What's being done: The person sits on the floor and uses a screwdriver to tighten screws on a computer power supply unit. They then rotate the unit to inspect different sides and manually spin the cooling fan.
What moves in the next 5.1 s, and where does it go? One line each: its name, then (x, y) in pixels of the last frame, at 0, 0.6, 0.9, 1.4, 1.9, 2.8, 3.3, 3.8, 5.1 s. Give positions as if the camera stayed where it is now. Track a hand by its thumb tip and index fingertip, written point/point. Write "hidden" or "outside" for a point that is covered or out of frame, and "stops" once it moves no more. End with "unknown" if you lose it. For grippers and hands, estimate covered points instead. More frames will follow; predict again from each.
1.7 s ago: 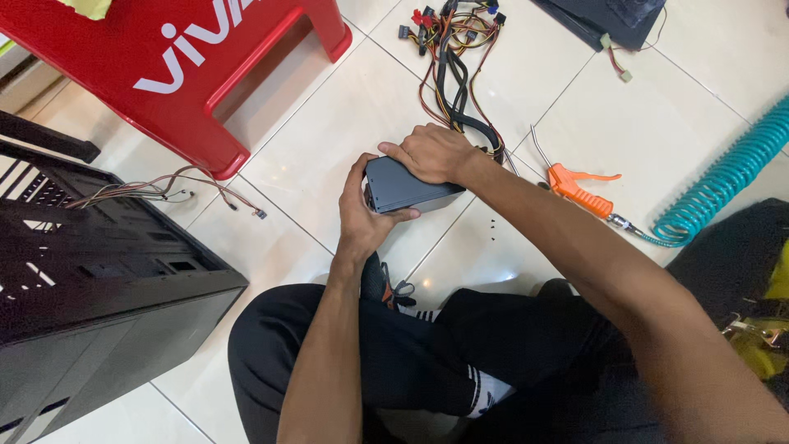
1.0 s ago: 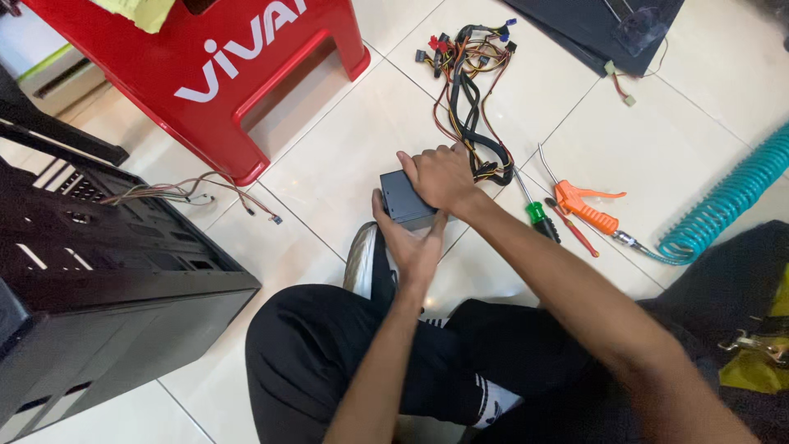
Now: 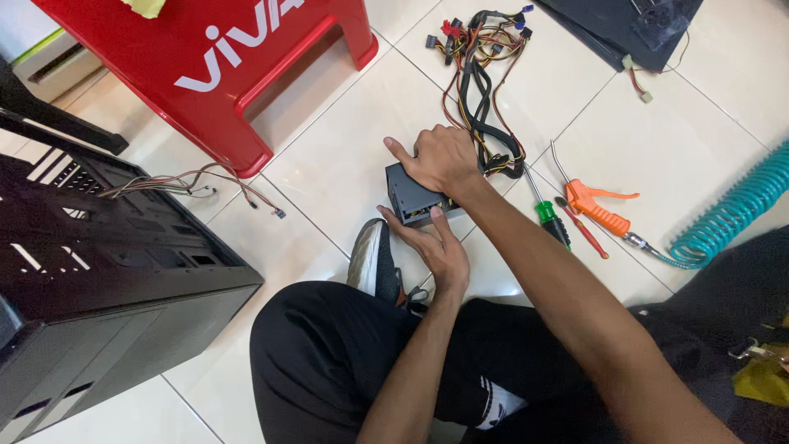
left hand: (437, 213)/(384, 213) (441, 215)/(383, 208) (442, 213)/(384, 207) (460, 214)/(384, 210) (461, 212)/(386, 204) (454, 214)/(383, 204) (459, 212)/(384, 209) (449, 210)/(386, 207) (451, 212)/(380, 211)
right hand: (390, 145)/(425, 173) (395, 145)/(428, 174) (394, 147)/(430, 171) (398, 154)/(418, 170) (401, 155)/(426, 183) (396, 161)/(423, 185) (392, 166)/(412, 183) (389, 161)/(422, 182) (387, 149)/(423, 177)

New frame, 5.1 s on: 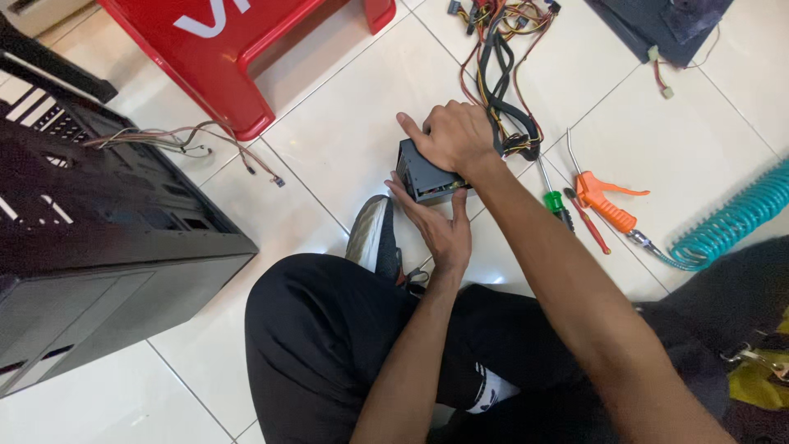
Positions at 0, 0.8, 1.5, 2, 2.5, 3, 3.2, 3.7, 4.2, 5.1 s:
black computer power supply unit with cables: (440, 165) (444, 162) (447, 158) (450, 157) (452, 158) (448, 161) (446, 161) (445, 161) (448, 160) (457, 154)
left hand: (463, 193)/(389, 186) (454, 196)/(434, 183) (453, 199)/(442, 179) (454, 196)/(440, 184) (454, 195)/(440, 184) (455, 194)/(440, 183) (453, 196)/(440, 183) (455, 193)/(442, 183) (464, 214)/(398, 124) (475, 199)/(412, 116)
right hand: (402, 120)/(436, 154) (401, 123)/(434, 152) (450, 174)/(440, 140) (472, 177)/(463, 139) (470, 182)/(458, 141) (469, 221)/(454, 127) (459, 205)/(435, 133) (461, 200)/(438, 140) (440, 208)/(433, 131) (440, 199)/(460, 125)

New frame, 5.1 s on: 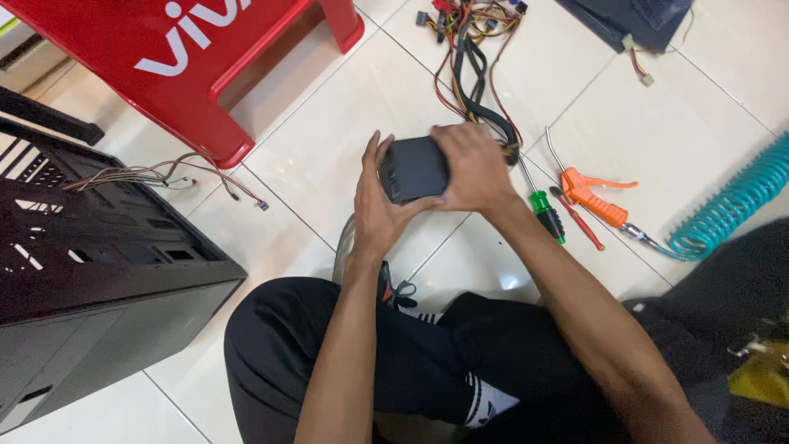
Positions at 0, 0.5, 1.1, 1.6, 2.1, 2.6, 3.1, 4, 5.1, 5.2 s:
black computer power supply unit with cables: (428, 169) (466, 101) (461, 116) (450, 122) (445, 124) (452, 141) (460, 144) (414, 147) (412, 167) (410, 166)
left hand: (447, 212)/(378, 137) (481, 174)/(368, 52) (485, 214)/(344, 70) (452, 219)/(344, 84) (428, 217)/(340, 47) (276, 211)/(375, 123) (275, 225)/(387, 124) (215, 195)/(327, 124) (180, 221)/(301, 158) (178, 216)/(299, 154)
right hand: (416, 215)/(431, 140) (459, 177)/(541, 39) (489, 160)/(531, 55) (448, 175)/(495, 66) (484, 223)/(535, 60) (496, 251)/(527, 115) (514, 223)/(529, 117) (462, 251)/(505, 118) (512, 179)/(509, 177) (510, 178)/(506, 175)

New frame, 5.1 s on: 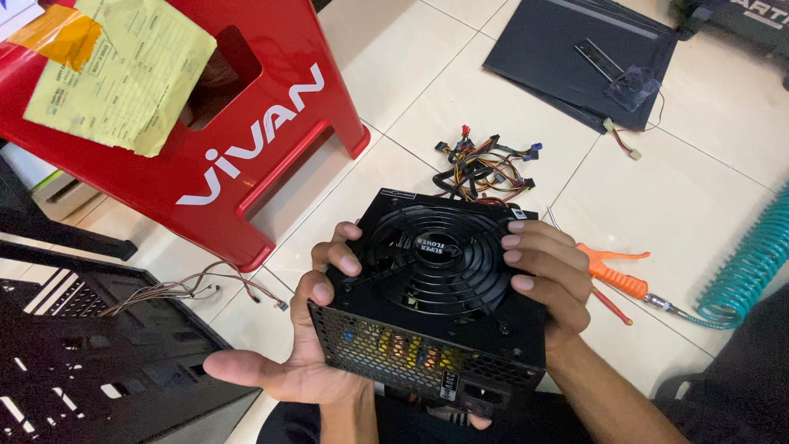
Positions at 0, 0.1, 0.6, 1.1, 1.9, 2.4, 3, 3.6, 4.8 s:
black computer power supply unit with cables: (432, 296) (430, 296) (422, 297) (417, 292) (410, 270) (437, 243) (569, 199) (592, 212) (544, 179)
left hand: (219, 376)/(333, 313) (217, 371)/(331, 311) (218, 357)/(327, 300) (222, 331)/(324, 286) (261, 284)/(333, 246) (386, 318)/(360, 215) (605, 274)/(476, 173) (618, 255)/(516, 203) (620, 229)/(472, 177)
right hand: (527, 291)/(523, 287) (524, 291)/(520, 287) (518, 290)/(509, 276) (493, 329)/(498, 263) (436, 365)/(460, 207) (484, 310)/(515, 186) (676, 174)/(606, 153) (573, 176)/(548, 159) (644, 184)/(577, 160)

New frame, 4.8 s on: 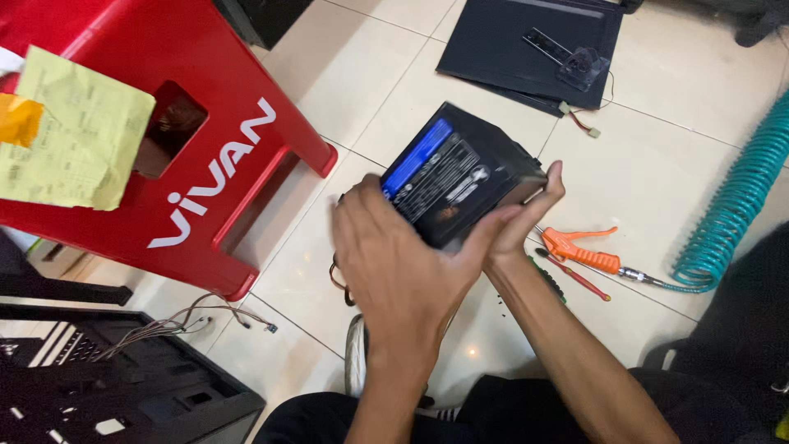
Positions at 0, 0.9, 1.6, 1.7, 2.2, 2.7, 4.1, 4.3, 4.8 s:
black computer power supply unit with cables: (456, 179) (437, 221) (436, 217) (423, 229) (411, 269) (409, 274) (379, 274) stops
left hand: (512, 218)/(383, 189) (447, 299)/(352, 210) (413, 345)/(359, 211) (379, 274)/(353, 218) (436, 291)/(381, 248) (431, 296)/(377, 253) (392, 256)/(362, 259) (393, 256)/(362, 259) (387, 254)/(355, 254)
right hand: (556, 169)/(494, 155) (548, 224)/(467, 134) (483, 198)/(446, 198) (473, 216)/(447, 213) (406, 280)/(440, 233) (407, 284)/(435, 247) (386, 276)/(398, 235) (390, 274)/(400, 233) (386, 282)/(397, 238)

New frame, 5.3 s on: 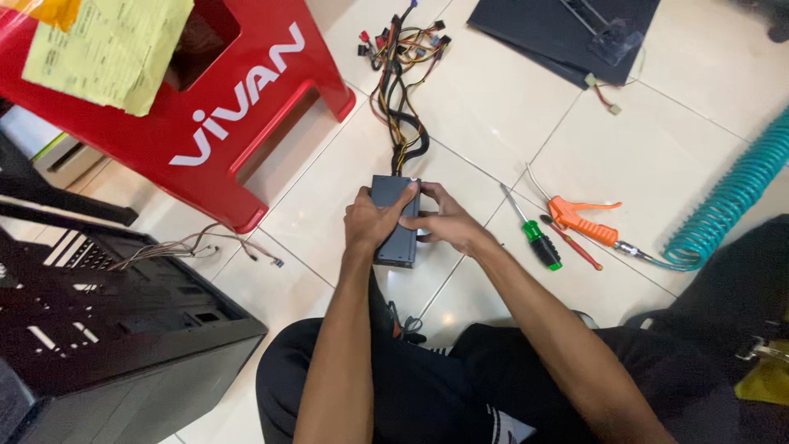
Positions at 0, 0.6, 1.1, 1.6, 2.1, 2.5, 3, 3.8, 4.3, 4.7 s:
black computer power supply unit with cables: (394, 221) (395, 224) (395, 223) (396, 223) (397, 222) (397, 222) (390, 224) (396, 227) (417, 224) (419, 223)
left hand: (417, 192)/(377, 204) (408, 190)/(376, 201) (404, 183)/(378, 200) (406, 184)/(378, 199) (425, 188)/(378, 188) (414, 176)/(382, 188) (392, 171)/(363, 178) (393, 189)/(390, 204) (415, 198)/(376, 213) (432, 221)/(363, 212)
right hand: (398, 230)/(417, 190) (401, 223)/(418, 197) (408, 222)/(417, 193) (400, 224)/(420, 192) (399, 222)/(412, 192) (406, 227)/(413, 195) (407, 240)/(415, 207) (386, 231)/(431, 202) (408, 232)/(440, 203) (414, 231)/(434, 207)

